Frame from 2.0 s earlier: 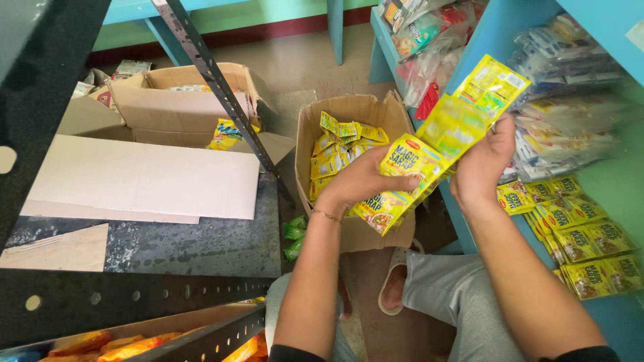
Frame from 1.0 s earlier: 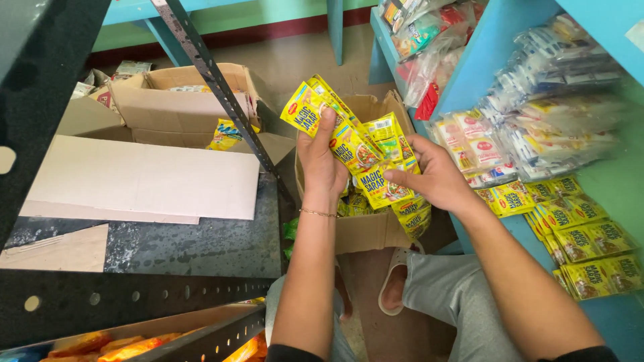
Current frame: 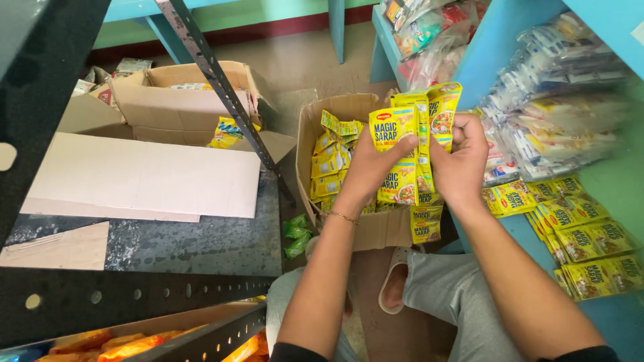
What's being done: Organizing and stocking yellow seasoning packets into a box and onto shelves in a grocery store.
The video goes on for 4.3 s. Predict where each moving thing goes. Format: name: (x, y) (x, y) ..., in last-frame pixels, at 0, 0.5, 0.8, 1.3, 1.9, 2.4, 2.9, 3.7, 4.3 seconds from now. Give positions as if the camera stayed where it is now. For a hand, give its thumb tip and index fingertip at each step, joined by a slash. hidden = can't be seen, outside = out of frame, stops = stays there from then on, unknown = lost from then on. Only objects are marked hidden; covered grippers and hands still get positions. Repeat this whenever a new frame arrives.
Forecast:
yellow Magic Sarap sachet strip: (411, 146) (380, 137) (361, 141) (362, 140) (382, 149) (384, 152) (388, 147) (383, 148) (390, 153)
left hand: (412, 140)/(404, 124) (364, 119)/(360, 104) (323, 109)/(327, 96) (326, 107)/(343, 99) (379, 121)/(385, 115) (382, 123)/(383, 116) (364, 116)/(370, 105) (378, 117)/(379, 108) (392, 123)/(384, 116)
right hand: (427, 132)/(441, 123) (414, 142)/(418, 126) (390, 169)/(387, 152) (400, 156)/(403, 144) (417, 143)/(416, 134) (423, 145)/(419, 125) (420, 135)/(413, 133) (421, 136)/(416, 123) (425, 140)/(421, 122)

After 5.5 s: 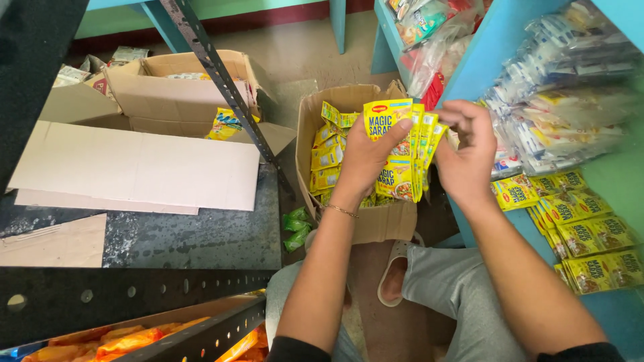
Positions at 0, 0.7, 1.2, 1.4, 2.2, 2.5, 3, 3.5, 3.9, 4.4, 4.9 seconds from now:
yellow Magic Sarap sachet strip: (401, 149) (391, 150) (390, 150) (388, 149) (390, 146) (382, 137) (385, 141) (360, 132) (368, 133) (371, 133) (355, 124)
left hand: (408, 123)/(402, 112) (403, 122)/(400, 116) (402, 120)/(401, 116) (400, 118)/(393, 113) (407, 124)/(386, 112) (390, 114)/(375, 105) (388, 114)/(385, 101) (353, 102)/(360, 95) (363, 105)/(372, 99) (374, 108)/(376, 99) (337, 104)/(341, 100)
right hand: (435, 127)/(445, 109) (417, 135)/(417, 131) (414, 135)/(415, 130) (405, 142)/(409, 124) (384, 161)/(399, 126) (377, 171)/(393, 129) (381, 175)/(384, 142) (406, 157)/(404, 140) (414, 156)/(407, 132) (406, 159)/(410, 121) (382, 170)/(385, 129)

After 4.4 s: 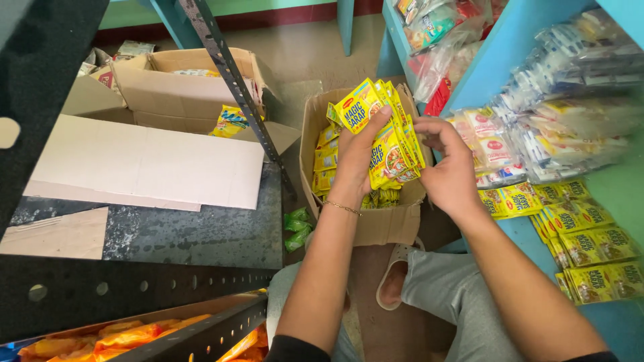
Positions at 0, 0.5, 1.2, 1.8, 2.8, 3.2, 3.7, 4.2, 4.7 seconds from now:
yellow Magic Sarap sachet strip: (382, 133) (357, 126) (448, 116) (426, 149) (512, 247) (510, 239) (507, 236) (514, 231) (514, 231)
left hand: (383, 108)/(384, 99) (345, 104)/(349, 99) (406, 131)/(378, 108) (444, 166)/(429, 140) (449, 166)/(432, 146) (440, 153)/(422, 136) (350, 126)/(356, 129) (308, 116)/(315, 113) (291, 92)/(298, 88)
right hand: (412, 161)/(418, 122) (389, 171)/(392, 130) (494, 116)/(501, 101) (444, 127)/(458, 109) (539, 238)/(548, 238) (530, 237)/(531, 238) (504, 234)/(514, 258) (357, 206)/(351, 187) (355, 199)/(355, 200)

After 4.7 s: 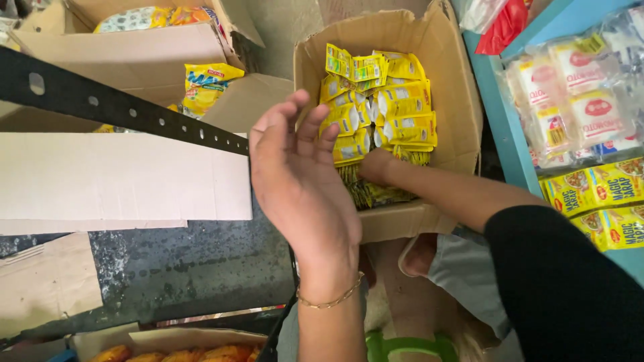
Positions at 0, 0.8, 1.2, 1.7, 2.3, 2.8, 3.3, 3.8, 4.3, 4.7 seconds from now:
yellow Magic Sarap sachet strip: hidden hidden hidden hidden (380, 179) (471, 198) (562, 255) (444, 189) (472, 169) (497, 205)
left hand: (273, 122)/(286, 106) (260, 106)/(276, 92) (273, 107)/(289, 93) (295, 111)/(307, 99) (329, 142)/(334, 128) (488, 226)/(456, 182) (550, 312)/(516, 201) (464, 192)/(467, 181) (438, 168)/(400, 144) (515, 223)/(476, 198)
right hand: (372, 176)/(372, 176) (346, 190)/(330, 185) (354, 199)/(344, 198) (355, 200)/(349, 198) (389, 185)/(379, 164) (516, 187)/(510, 170) (612, 226)/(588, 236) (489, 214)/(448, 199) (486, 232)/(478, 202) (508, 202)/(497, 175)

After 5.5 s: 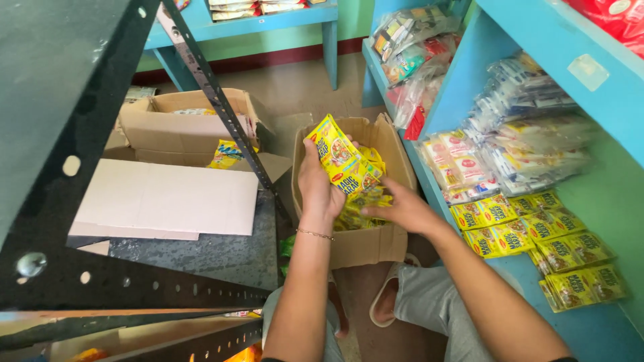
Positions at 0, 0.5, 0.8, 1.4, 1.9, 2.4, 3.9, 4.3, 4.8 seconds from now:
yellow Magic Sarap sachet strip: (344, 161) (347, 165) (399, 156) (345, 158) (384, 177) (376, 177) (423, 198) (429, 191) (423, 184)
left hand: (299, 141)/(328, 131) (303, 142)/(314, 136) (395, 160)/(389, 149) (347, 138)/(334, 137) (362, 143)/(358, 138) (376, 157)/(368, 148) (408, 184)/(423, 189) (422, 216)/(430, 198) (411, 221)/(424, 205)
right hand: (366, 209)/(367, 184) (395, 182)/(395, 178) (406, 169)/(402, 157) (373, 203)/(379, 179) (411, 171)/(408, 168) (398, 179)/(395, 178) (477, 148)/(465, 136) (484, 145)/(473, 133) (502, 140)/(488, 124)

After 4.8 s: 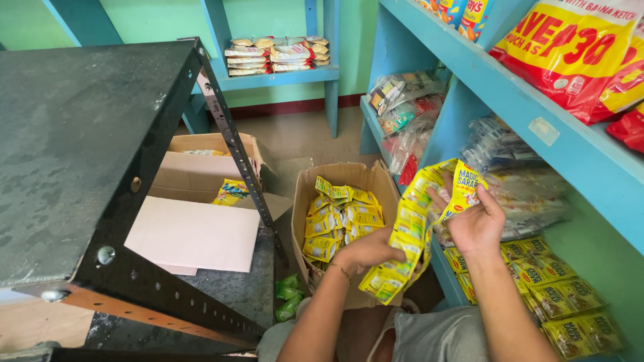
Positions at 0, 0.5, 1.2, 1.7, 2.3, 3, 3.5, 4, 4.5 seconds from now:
yellow Magic Sarap sachet strip: (415, 223) (363, 205) (358, 210) (373, 206) (357, 207) (384, 207) (355, 209) (396, 217) (402, 235)
left hand: (404, 259)/(416, 243) (345, 189)/(351, 181) (338, 184)/(343, 178) (322, 180)/(331, 173) (318, 192)/(305, 173) (388, 211)/(371, 181) (335, 191)/(316, 173) (380, 215)/(375, 192) (391, 203)/(394, 205)
right hand: (481, 186)/(468, 172) (389, 220)/(386, 221) (388, 218)/(391, 224) (421, 205)/(425, 215) (414, 211)/(413, 211) (397, 212)/(407, 210) (391, 232)/(390, 201) (424, 211)/(429, 189) (410, 211)/(417, 192)

